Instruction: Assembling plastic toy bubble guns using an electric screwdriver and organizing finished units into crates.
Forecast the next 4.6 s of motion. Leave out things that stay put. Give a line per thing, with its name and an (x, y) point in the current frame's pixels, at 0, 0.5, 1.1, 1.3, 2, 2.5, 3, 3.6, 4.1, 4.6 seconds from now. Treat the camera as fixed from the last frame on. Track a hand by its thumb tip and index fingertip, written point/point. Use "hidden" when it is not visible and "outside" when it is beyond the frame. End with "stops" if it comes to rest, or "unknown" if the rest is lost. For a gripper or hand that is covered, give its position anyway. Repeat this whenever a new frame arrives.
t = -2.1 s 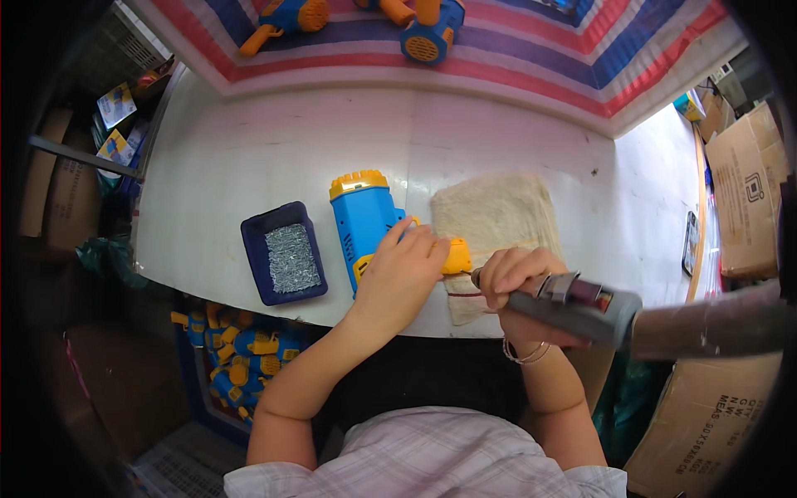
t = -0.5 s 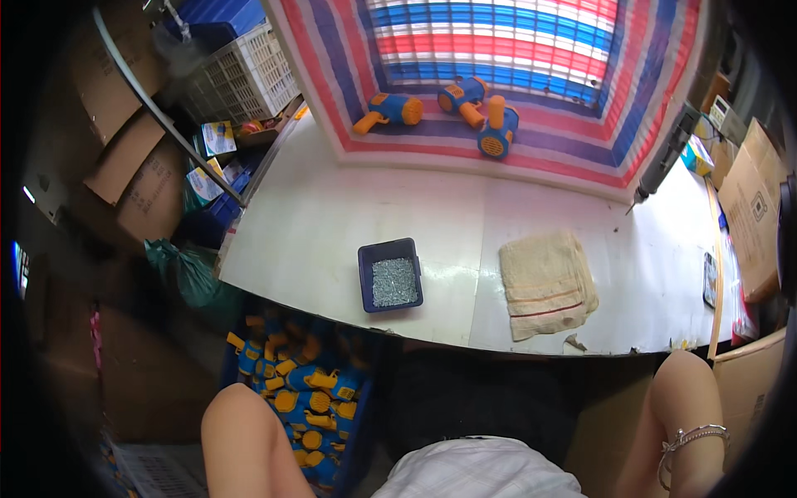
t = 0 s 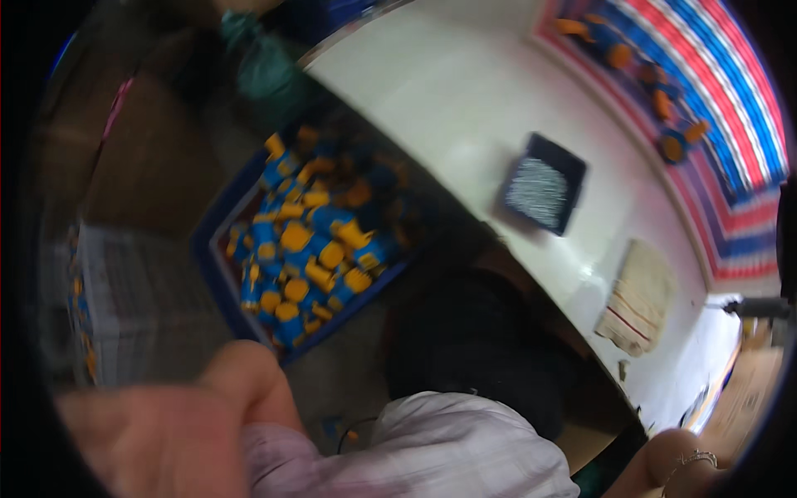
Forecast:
blue and yellow bubble gun: (604, 41) (604, 41) (604, 41) (604, 41) (588, 30) (625, 77) (661, 217) (622, 237) (637, 241) (637, 241)
blue and yellow bubble gun: (653, 82) (653, 82) (653, 82) (653, 82) (662, 77) (649, 93) (667, 166) (679, 171) stops
blue and yellow bubble gun: (677, 141) (677, 141) (677, 141) (677, 141) (677, 141) (696, 184) (708, 244) (711, 237) stops
gray electric screwdriver: (762, 308) (762, 308) (762, 308) (762, 308) (762, 308) (762, 308) (762, 308) (760, 296) (750, 348) (717, 386)

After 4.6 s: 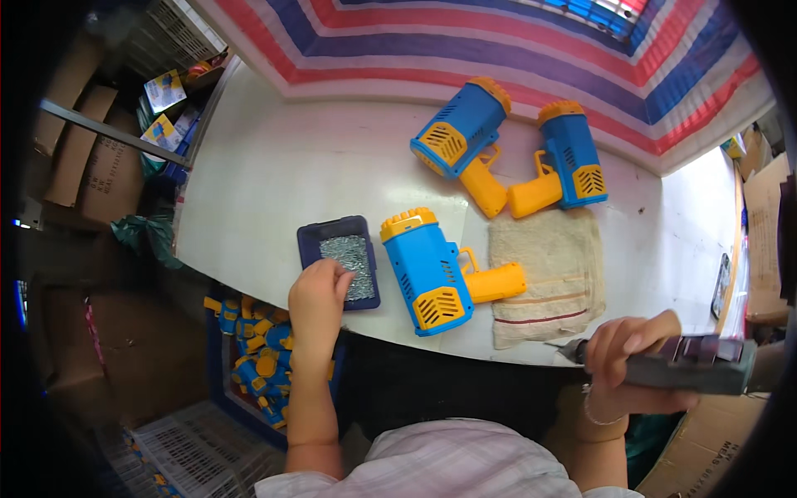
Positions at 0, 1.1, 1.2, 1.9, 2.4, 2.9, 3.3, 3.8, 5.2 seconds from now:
gray electric screwdriver: (666, 362) (653, 408) (655, 409) (666, 410) (662, 406) (662, 414) (626, 357) (613, 332) (646, 364)
left hand: (351, 275)/(344, 274) (516, 375)/(523, 371) (517, 374)/(523, 370) (518, 364)/(523, 356) (515, 364)/(522, 357) (519, 372)/(529, 350) (494, 301)/(505, 268) (494, 290)/(501, 266) (344, 267)/(338, 272)
right hand: (697, 403)/(643, 341) (656, 442)/(641, 407) (644, 441)/(643, 407) (674, 441)/(662, 409) (674, 433)/(659, 408) (689, 443)/(645, 418) (639, 407)/(591, 316) (636, 388)/(573, 306) (693, 410)/(616, 352)

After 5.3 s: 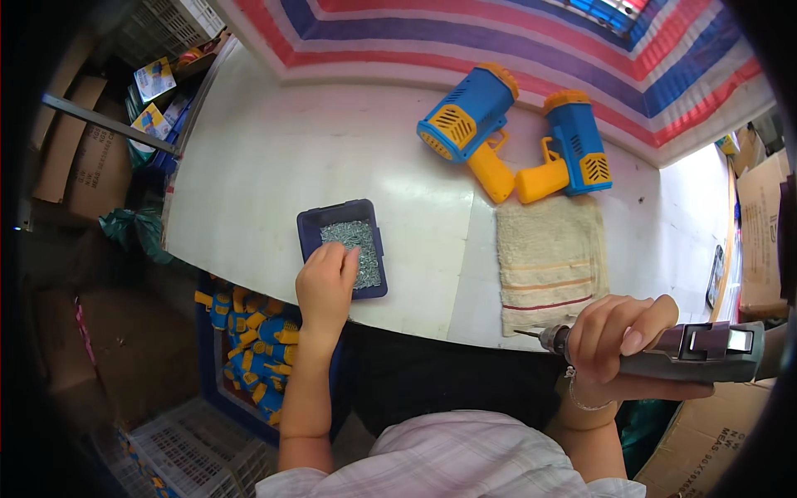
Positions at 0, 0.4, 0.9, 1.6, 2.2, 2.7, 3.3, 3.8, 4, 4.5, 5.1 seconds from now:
blue and yellow bubble gun: (468, 113) (468, 113) (468, 113) (447, 151) (440, 251) (451, 270) hidden hidden hidden hidden hidden
gray electric screwdriver: (658, 349) (650, 356) (651, 365) (663, 363) (628, 331) (685, 330) (659, 328) (649, 364) (645, 370) (655, 384) (667, 370)
left hand: (352, 258)/(345, 260) (356, 257)/(350, 263) (503, 320)/(511, 310) (494, 219)/(496, 197) (517, 294)/(512, 269) (514, 313)/(509, 269) (353, 274)/(355, 259) (443, 305)/(444, 298) (500, 331)/(507, 322) (511, 337)/(518, 327) (520, 185)/(511, 151)
right hand: (710, 389)/(636, 341) (695, 386)/(623, 345) (691, 412)/(632, 345) (694, 405)/(652, 324) (658, 374)/(594, 294) (712, 382)/(697, 253) (695, 387)/(646, 279) (692, 409)/(630, 342) (688, 411)/(623, 348) (690, 424)/(640, 364) (703, 412)/(662, 343)

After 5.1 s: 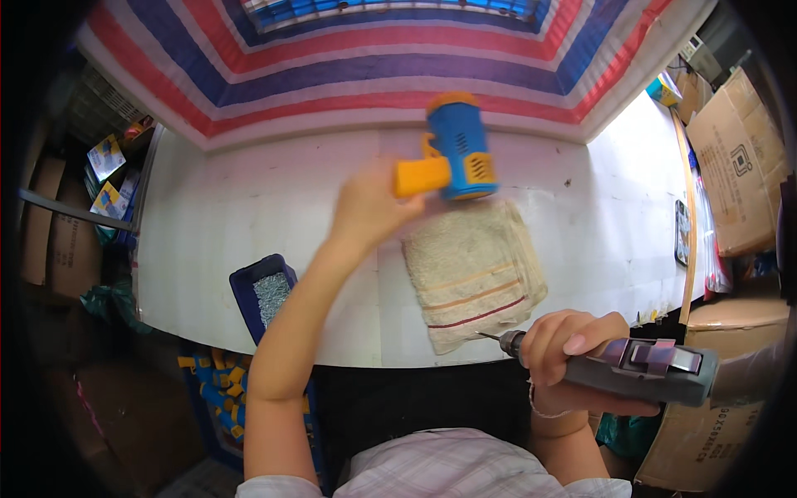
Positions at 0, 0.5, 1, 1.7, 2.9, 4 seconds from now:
blue and yellow bubble gun: (461, 148) (359, 287) (362, 284) (284, 429) hidden hidden
gray electric screwdriver: (616, 365) (583, 347) (560, 324) (636, 146) (622, 131) (622, 131)
dark blue tray of screws: (265, 296) (265, 296) (265, 296) (265, 296) (446, 308) (674, 223)
beige striped towel: (473, 271) (473, 271) (473, 271) (473, 271) (483, 286) (664, 247)
left hand: (420, 204)/(405, 174) (455, 309)/(438, 282) (460, 308)/(445, 279) (331, 403)/(316, 375) (389, 293)/(380, 289) (270, 265)/(251, 247)
right hand: (663, 414)/(579, 348) (612, 403)/(523, 309) (582, 364)/(503, 309) (623, 173)/(614, 148) (487, 276)/(488, 261) (601, 225)/(638, 196)

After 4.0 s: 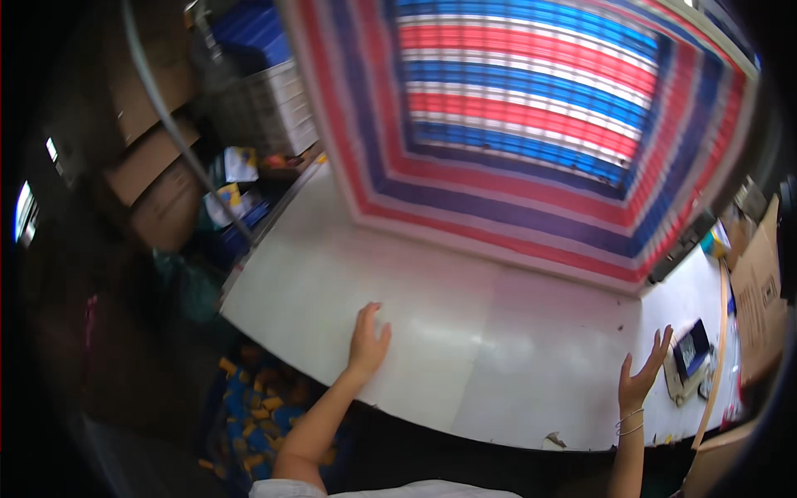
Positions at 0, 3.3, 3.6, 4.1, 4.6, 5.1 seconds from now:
blue and yellow bubble gun: hidden hidden (227, 467) (227, 467) (209, 443) (223, 450)
blue and yellow bubble gun: hidden hidden (298, 473) (308, 428) (263, 410) (254, 362)
left hand: (384, 326)/(375, 307) outside outside (255, 486)/(242, 494) (235, 451)/(223, 443) (232, 447)/(217, 451)
right hand: (638, 355)/(667, 331) (636, 271)/(641, 230) (443, 444)/(418, 420) (344, 428)/(343, 398) (292, 381)/(297, 367) (276, 372)/(269, 347)

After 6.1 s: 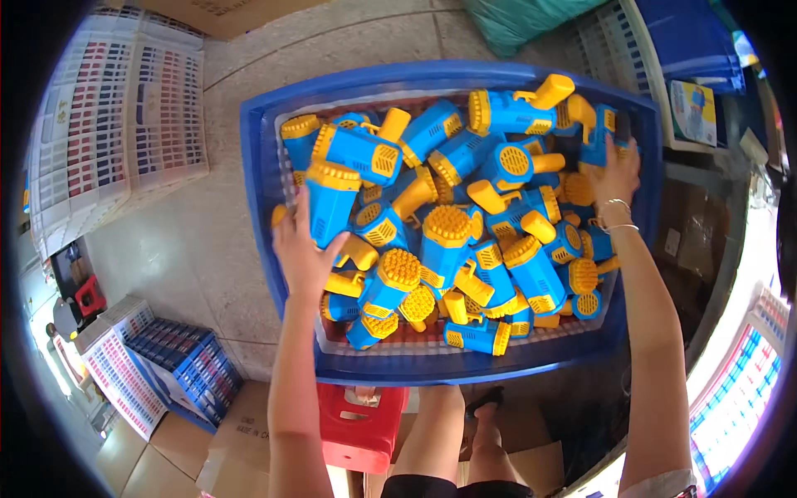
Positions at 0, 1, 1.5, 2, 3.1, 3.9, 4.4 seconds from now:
blue and yellow bubble gun: (390, 284) (340, 336) (336, 318) (328, 312) hidden (329, 321) (329, 321)
blue and yellow bubble gun: (445, 247) (417, 334) (414, 340) stops
blue and yellow bubble gun: (536, 275) (536, 275) (529, 264) (505, 277) (420, 132) stops
left hand: (339, 238)/(310, 190) (357, 347)/(352, 314) (337, 322)/(321, 304) (340, 314)/(333, 313) (392, 176)/(408, 141) (482, 193)/(469, 151) (488, 314)/(508, 290)
right hand: (593, 169)/(610, 138) (418, 348)/(425, 313) (527, 289)/(539, 251) (494, 304)/(537, 261) (527, 106)/(526, 78) (539, 203)/(554, 171) (531, 242)/(549, 225)

